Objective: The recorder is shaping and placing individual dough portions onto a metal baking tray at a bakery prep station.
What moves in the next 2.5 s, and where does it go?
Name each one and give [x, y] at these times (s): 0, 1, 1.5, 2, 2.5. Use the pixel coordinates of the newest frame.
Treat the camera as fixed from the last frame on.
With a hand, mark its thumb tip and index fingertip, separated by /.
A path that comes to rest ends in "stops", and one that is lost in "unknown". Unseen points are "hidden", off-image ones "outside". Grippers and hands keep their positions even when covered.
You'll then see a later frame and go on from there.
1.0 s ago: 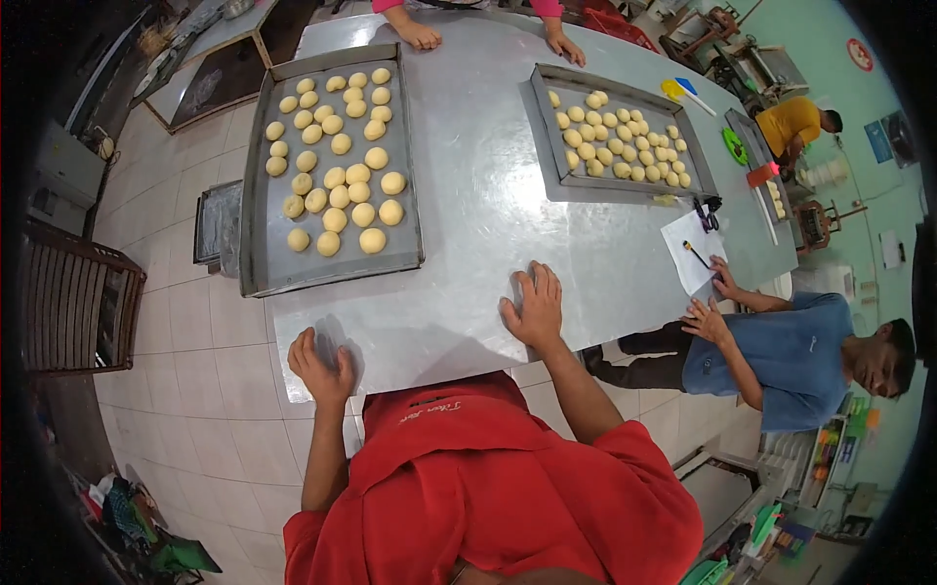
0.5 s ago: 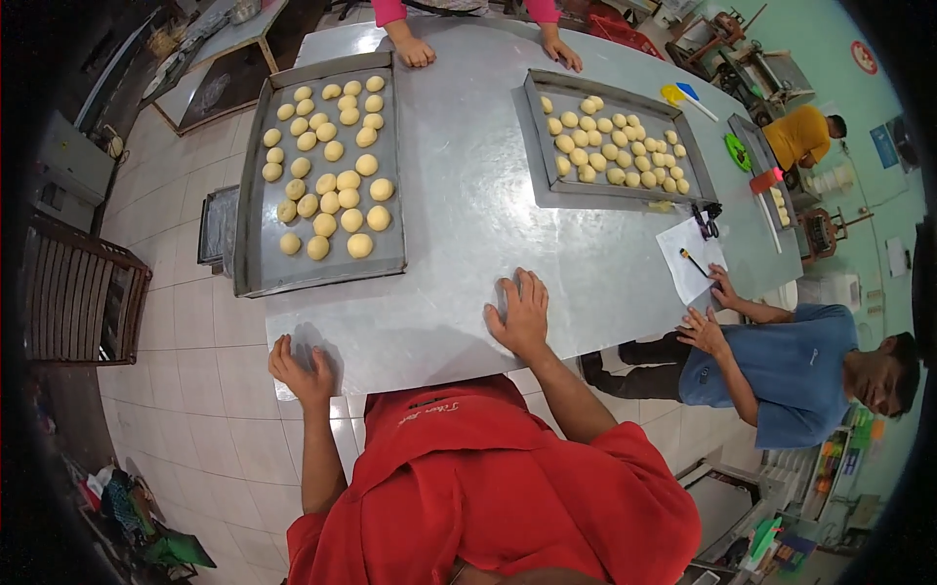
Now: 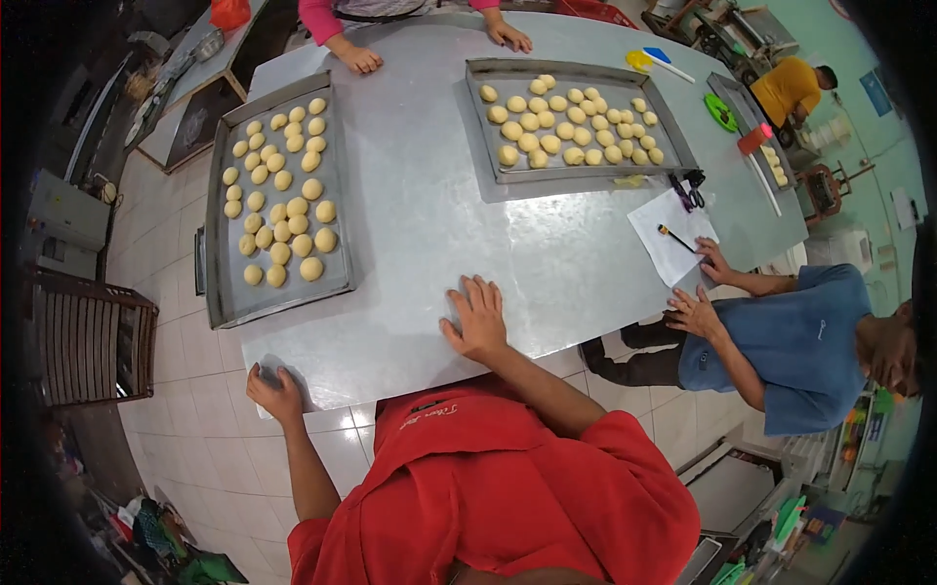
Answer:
left hand: [277, 371]/[256, 364] [285, 374]/[263, 371] [297, 370]/[278, 367] [335, 456]/[320, 450] [337, 508]/[340, 510]
right hand: [448, 320]/[454, 290] [481, 309]/[483, 290] [461, 317]/[459, 294] [372, 373]/[367, 345] [278, 384]/[269, 369]

